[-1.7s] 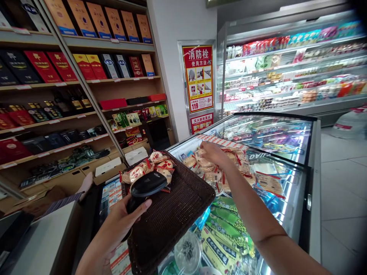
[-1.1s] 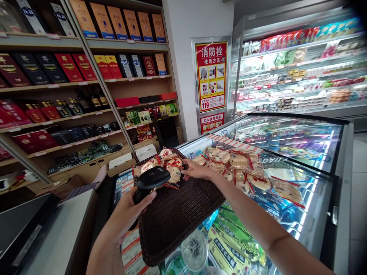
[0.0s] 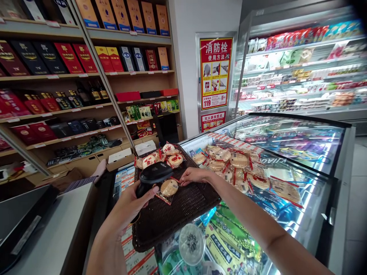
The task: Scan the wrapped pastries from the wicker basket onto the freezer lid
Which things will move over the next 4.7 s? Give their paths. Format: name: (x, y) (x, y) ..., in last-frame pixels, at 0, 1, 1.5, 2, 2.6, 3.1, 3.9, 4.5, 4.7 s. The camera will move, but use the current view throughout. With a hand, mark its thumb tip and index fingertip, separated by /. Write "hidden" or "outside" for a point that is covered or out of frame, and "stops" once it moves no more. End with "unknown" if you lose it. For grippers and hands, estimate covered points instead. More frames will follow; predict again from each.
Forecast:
black handheld barcode scanner: (154, 175) (166, 174) (161, 173) (143, 174) (146, 174) (154, 174) (155, 170) (165, 174) (166, 173)
wrapped round pastry: (169, 188) (187, 159) (214, 153) hidden hidden hidden hidden hidden hidden
wrapped round pastry: (175, 160) (175, 160) (175, 160) (175, 160) (175, 160) (175, 160) (176, 159) (186, 159) (186, 160)
left hand: (161, 185)/(157, 188) (174, 185)/(168, 184) (169, 185)/(163, 187) (151, 183)/(145, 184) (154, 183)/(147, 187) (160, 182)/(155, 184) (162, 178)/(159, 174) (170, 182)/(167, 174) (171, 182)/(167, 175)
right hand: (178, 183)/(180, 185) (194, 156)/(194, 158) (218, 151)/(217, 152) (204, 161)/(205, 164) (187, 171)/(185, 167) (188, 168)/(183, 165) (184, 160)/(181, 159) (188, 150)/(187, 149) (187, 150)/(185, 149)

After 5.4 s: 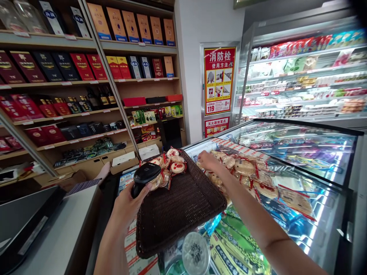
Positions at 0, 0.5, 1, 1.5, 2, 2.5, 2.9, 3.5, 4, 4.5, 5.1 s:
black handheld barcode scanner: (146, 175) (144, 176) (160, 176) (161, 178) (168, 178) (168, 177) (162, 175) (131, 181) (152, 178) (175, 176) (167, 175)
wrapped round pastry: (178, 167) (178, 167) (183, 159) (194, 163) (194, 165) (196, 164) (213, 159) hidden hidden hidden hidden
wrapped round pastry: hidden hidden hidden hidden hidden hidden (179, 165) (157, 178) (177, 165) (196, 160) (210, 151)
left hand: (153, 182)/(148, 187) (151, 183)/(148, 186) (165, 184)/(164, 185) (165, 186)/(163, 189) (172, 187)/(170, 185) (173, 187)/(170, 186) (168, 185)/(165, 188) (138, 189)/(135, 190) (158, 187)/(156, 190) (180, 185)/(176, 186) (172, 185)/(167, 190)
right hand: (202, 160)/(200, 162) (178, 162)/(178, 157) (189, 158)/(187, 156) (197, 160)/(196, 159) (198, 159)/(193, 156) (199, 159)/(196, 156) (217, 155)/(213, 151) (163, 171)/(172, 175) (185, 160)/(189, 165) (201, 158)/(204, 163) (218, 149)/(217, 152)

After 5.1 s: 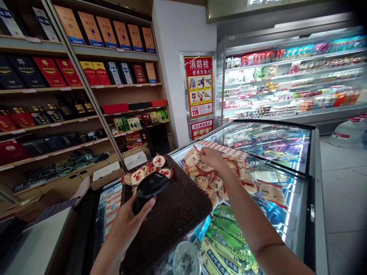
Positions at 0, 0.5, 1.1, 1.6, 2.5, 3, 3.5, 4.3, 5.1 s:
black handheld barcode scanner: (150, 188) (115, 197) (130, 198) (156, 190) (135, 192) (131, 195) (126, 199) (143, 192) (117, 198)
wrapped round pastry: hidden (145, 193) (146, 185) (180, 170) (207, 162) hidden hidden hidden hidden
wrapped round pastry: hidden (144, 193) (144, 193) (144, 193) (144, 193) (146, 193) (161, 180) (184, 173) (200, 178)
left hand: (155, 199)/(151, 205) (123, 205)/(118, 213) (134, 206)/(135, 205) (160, 201)/(156, 208) (141, 201)/(134, 214) unknown
right hand: (201, 154)/(201, 157) (212, 157)/(213, 158) (158, 176)/(161, 181) (188, 163)/(189, 170) unknown

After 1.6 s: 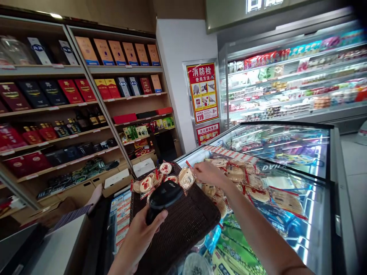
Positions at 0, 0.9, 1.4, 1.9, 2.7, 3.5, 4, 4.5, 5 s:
black handheld barcode scanner: (164, 198) (144, 200) (140, 203) (136, 206) (152, 199) (128, 205) (125, 211) (131, 206) (143, 206)
wrapped round pastry: (186, 178) (213, 169) hidden hidden hidden hidden hidden hidden hidden
wrapped round pastry: (153, 200) (153, 200) (154, 200) (169, 187) (191, 180) (208, 185) hidden hidden hidden
wrapped round pastry: hidden hidden hidden hidden hidden (155, 195) (150, 197) (169, 179) (182, 186)
left hand: (168, 208)/(164, 216) (150, 209)/(143, 221) unknown

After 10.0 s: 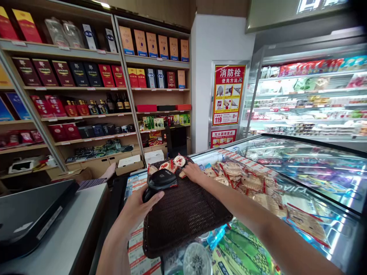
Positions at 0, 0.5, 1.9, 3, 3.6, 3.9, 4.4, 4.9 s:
black handheld barcode scanner: (161, 182) (162, 182) (182, 186) (145, 173) (146, 164) (156, 164) (169, 166) (160, 162)
wrapped round pastry: (183, 173) (188, 178) (212, 177) hidden hidden hidden hidden hidden
wrapped round pastry: hidden hidden (166, 167) hidden (166, 167) (175, 165) (183, 160) (209, 168)
left hand: (164, 191)/(160, 195) (168, 191)/(162, 195) (183, 198)/(173, 205) (153, 181)/(145, 188) (151, 169)/(145, 176) (160, 171)/(155, 175) (171, 174)/(167, 173) (165, 168)/(158, 172)
right hand: (187, 173)/(185, 174) (197, 175)/(197, 177) (226, 168)/(219, 167) (192, 169)/(190, 169) (168, 162)/(169, 162) (178, 154)/(179, 159) (188, 149)/(188, 154) (197, 157)/(199, 153)

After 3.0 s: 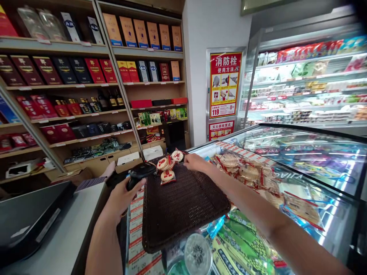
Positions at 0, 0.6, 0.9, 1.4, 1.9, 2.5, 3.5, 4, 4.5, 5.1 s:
black handheld barcode scanner: (140, 172) (141, 163) (151, 163) (165, 164) (156, 160) (158, 164) (174, 166) (152, 167) (151, 166) (181, 164)
wrapped round pastry: hidden (163, 164) (172, 161) (180, 156) (207, 162) hidden hidden hidden hidden hidden
wrapped round pastry: (177, 156) (177, 156) (177, 156) (177, 156) (177, 156) (177, 158) (190, 159) (202, 163) hidden hidden
wrapped round pastry: hidden hidden hidden hidden (167, 168) (167, 168) (167, 168) (167, 168) (169, 162) (193, 160)
left hand: (149, 180)/(141, 187) (146, 168)/(141, 175) (155, 170)/(152, 173) (167, 172)/(164, 170) (160, 166)/(154, 171) (163, 171)/(157, 175) (177, 173)/(173, 176) (156, 172)/(150, 176) (154, 172)/(148, 178) (184, 172)/(179, 171)
right hand: (190, 165)/(188, 165) (165, 159)/(166, 159) (175, 150)/(176, 155) (184, 145)/(186, 149) (195, 151)/(197, 148) (178, 156)/(178, 155) (198, 156)/(195, 158) unknown

